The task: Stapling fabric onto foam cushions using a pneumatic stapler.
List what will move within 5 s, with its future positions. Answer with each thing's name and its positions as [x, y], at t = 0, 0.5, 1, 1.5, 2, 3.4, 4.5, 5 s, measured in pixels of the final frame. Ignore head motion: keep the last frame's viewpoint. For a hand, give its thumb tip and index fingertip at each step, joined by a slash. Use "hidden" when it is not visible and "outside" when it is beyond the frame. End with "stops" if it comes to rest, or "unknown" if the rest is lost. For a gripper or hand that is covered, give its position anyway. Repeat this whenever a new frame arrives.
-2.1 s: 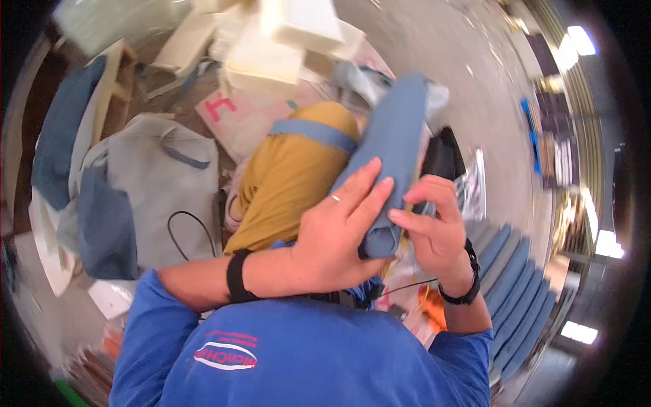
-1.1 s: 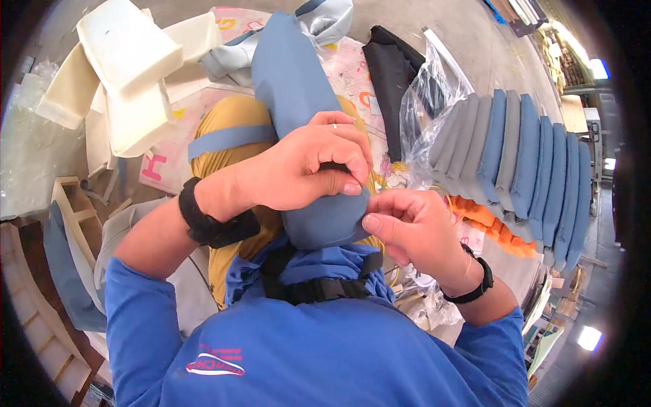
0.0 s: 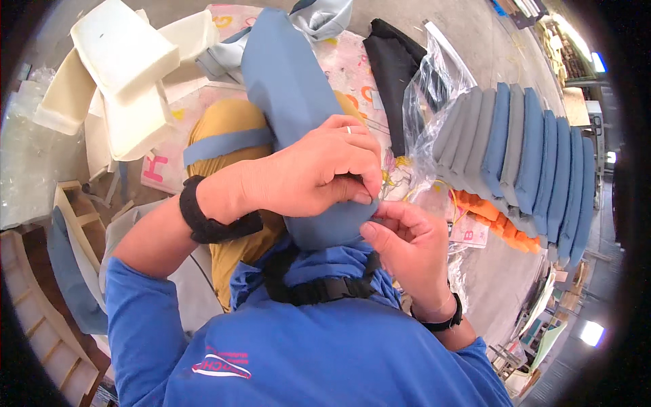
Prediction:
blue fabric-covered cushion: [299, 115] [294, 117] [299, 115] [299, 116] [300, 118] [298, 119] [286, 140] [297, 150]
left hand: [360, 199]/[365, 198] [358, 208]/[366, 202] [354, 213]/[369, 212] [360, 206]/[372, 205] [352, 207]/[368, 205] [318, 203]/[325, 205] [332, 214]/[340, 180] [350, 235]/[344, 192]
right hand: [361, 227]/[367, 214] [357, 220]/[368, 228] [358, 226]/[372, 232] [368, 219]/[376, 219] [369, 218]/[371, 220] [333, 224]/[338, 224] [340, 208]/[345, 219] [353, 215]/[351, 218]

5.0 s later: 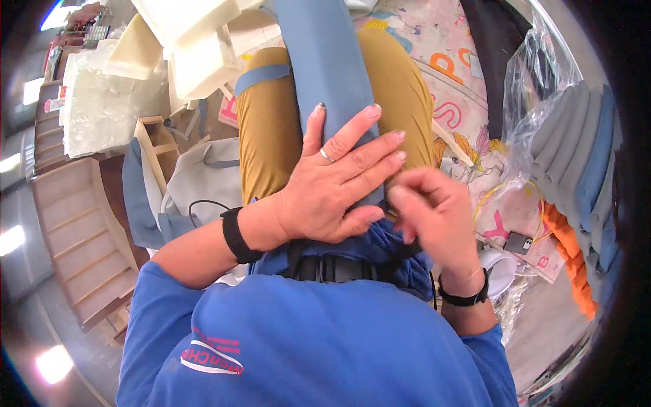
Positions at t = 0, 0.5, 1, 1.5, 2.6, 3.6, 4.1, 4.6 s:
blue fabric-covered cushion: [334, 92] [343, 104] [333, 103] [326, 106] [324, 103] [306, 103] [271, 100] [202, 196]
gray and red pneumatic stapler: hidden [441, 195] [447, 188] [488, 226] [480, 224] [493, 208] hidden hidden
left hand: [382, 210]/[394, 154] [367, 208]/[390, 164] [359, 203]/[394, 170] [363, 203]/[403, 169] [364, 208]/[412, 165] [368, 226]/[288, 118] [292, 139]/[244, 83] [192, 227]/[170, 169]
right hand: [399, 186]/[398, 190] [430, 219]/[438, 221] [432, 201]/[438, 207] [467, 277]/[474, 239] [483, 265]/[491, 208] [480, 222]/[485, 219] [474, 168]/[476, 158] outside

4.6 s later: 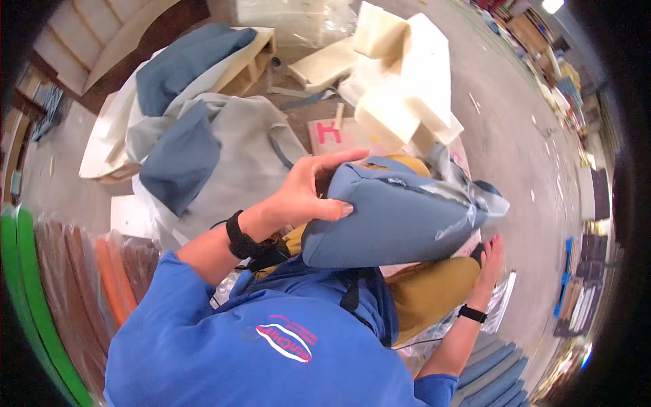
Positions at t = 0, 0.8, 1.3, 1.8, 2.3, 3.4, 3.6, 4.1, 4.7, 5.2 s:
blue fabric-covered cushion: [392, 216] [435, 205] [443, 210] [447, 210] [459, 214] [460, 211] [451, 213] [451, 195] [447, 199] [440, 201]
scrap of clear plastic film: [458, 222] [458, 222] [432, 223] [484, 299] hidden hidden hidden hidden hidden hidden
left hand: [348, 211]/[363, 153] [382, 130]/[380, 115] [465, 183]/[461, 171] [471, 202]/[472, 183] [487, 217]/[489, 199] [487, 220]/[493, 211] [464, 190]/[470, 181] [472, 189]/[472, 179] [468, 188]/[475, 180] [454, 188]/[453, 183]
right hand: [500, 242]/[497, 235] [523, 254]/[523, 245] [489, 237]/[495, 228] [507, 269]/[506, 265] [448, 357]/[453, 355] [506, 250]/[522, 228] [492, 222]/[497, 212] [489, 204]/[495, 201] [476, 206]/[478, 192] [474, 206]/[473, 196]

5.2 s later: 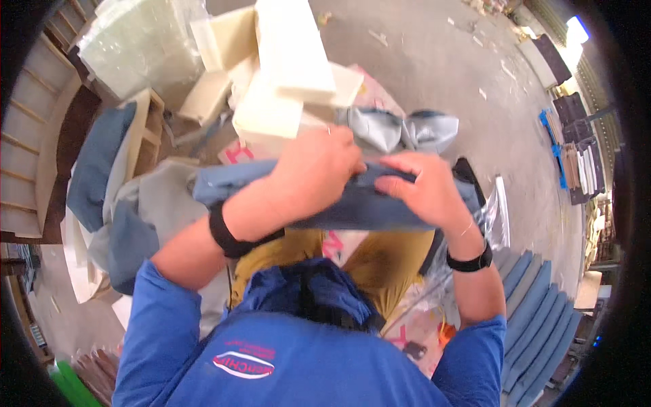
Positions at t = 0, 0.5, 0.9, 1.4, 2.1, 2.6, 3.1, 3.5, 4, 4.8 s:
blue fabric-covered cushion: [341, 198] [343, 203] [344, 199] [340, 212] [337, 191] [344, 190] [340, 197] [341, 215] [365, 222] [373, 229]
left hand: [351, 176]/[348, 171] [357, 184]/[351, 176] [354, 171]/[349, 157] [357, 177]/[353, 170] [347, 212]/[363, 193] [352, 189]/[367, 178] [347, 212]/[366, 190] [317, 248]/[348, 191] [348, 243]/[370, 193] [382, 190]/[384, 168]
right hand: [381, 186]/[381, 170] [378, 186]/[380, 173] [384, 163]/[385, 168] [390, 174]/[389, 166] [403, 196]/[394, 190] [391, 187]/[383, 175] [383, 218]/[383, 197] [381, 232]/[382, 212] [398, 227]/[393, 209] [414, 202]/[409, 193]

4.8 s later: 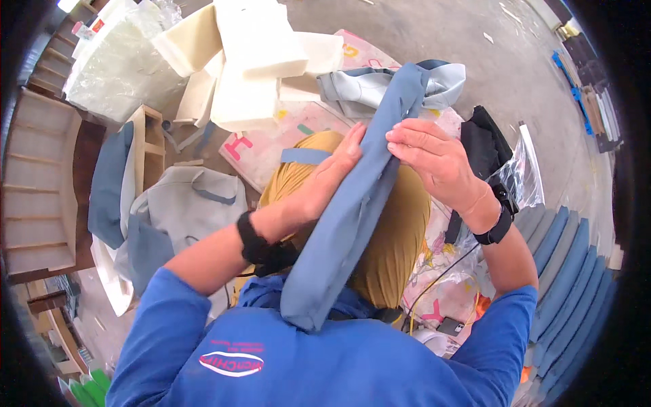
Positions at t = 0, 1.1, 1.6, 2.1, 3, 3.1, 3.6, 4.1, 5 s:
blue fabric-covered cushion: [358, 198] [366, 188] [374, 180] [376, 178] [379, 179] [380, 180] [378, 186] [355, 185] [347, 209]
left hand: [355, 150]/[363, 124] [391, 159]/[419, 128] [395, 171]/[398, 169] [403, 172]/[405, 167] [405, 156]/[414, 148] [397, 160]/[407, 147] [393, 175]/[417, 164] [359, 178]/[391, 163] [354, 178]/[386, 139]
right hand: [406, 158]/[395, 148] [392, 194]/[405, 221] [402, 198]/[408, 221] [393, 199]/[403, 222] [402, 190]/[401, 209] [400, 191]/[400, 210] [403, 191]/[402, 210] [416, 216]/[409, 222] [358, 305]/[372, 304]

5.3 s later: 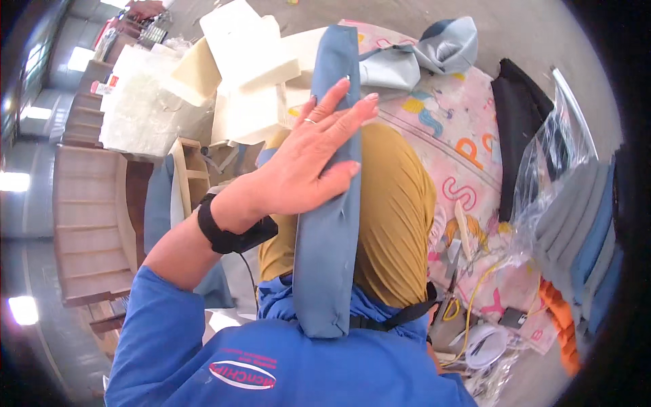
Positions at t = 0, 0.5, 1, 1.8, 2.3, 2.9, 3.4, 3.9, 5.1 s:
blue fabric-covered cushion: [331, 185] [328, 188] [332, 195] [323, 197] [325, 198] [327, 201] [326, 197] [322, 185] [370, 179]
gray and red pneumatic stapler: [444, 279] [467, 264] [504, 237] [444, 93] [463, 90] [456, 119] [485, 118] [492, 252] [452, 270]
left hand: [338, 168]/[371, 99] [347, 169]/[378, 96] [355, 171]/[383, 89] [355, 170]/[361, 75] [359, 170]/[365, 77] [363, 175]/[375, 91] [365, 176]/[363, 83] [368, 297]/[364, 213] [374, 224]/[398, 220]
right hand: [420, 305]/[436, 296] [434, 310]/[443, 300] [498, 252]/[502, 242] [472, 145]/[466, 93] [491, 144]/[480, 87] [482, 168]/[471, 117] [497, 172]/[494, 130] [487, 271]/[491, 262] [369, 287]/[405, 261]

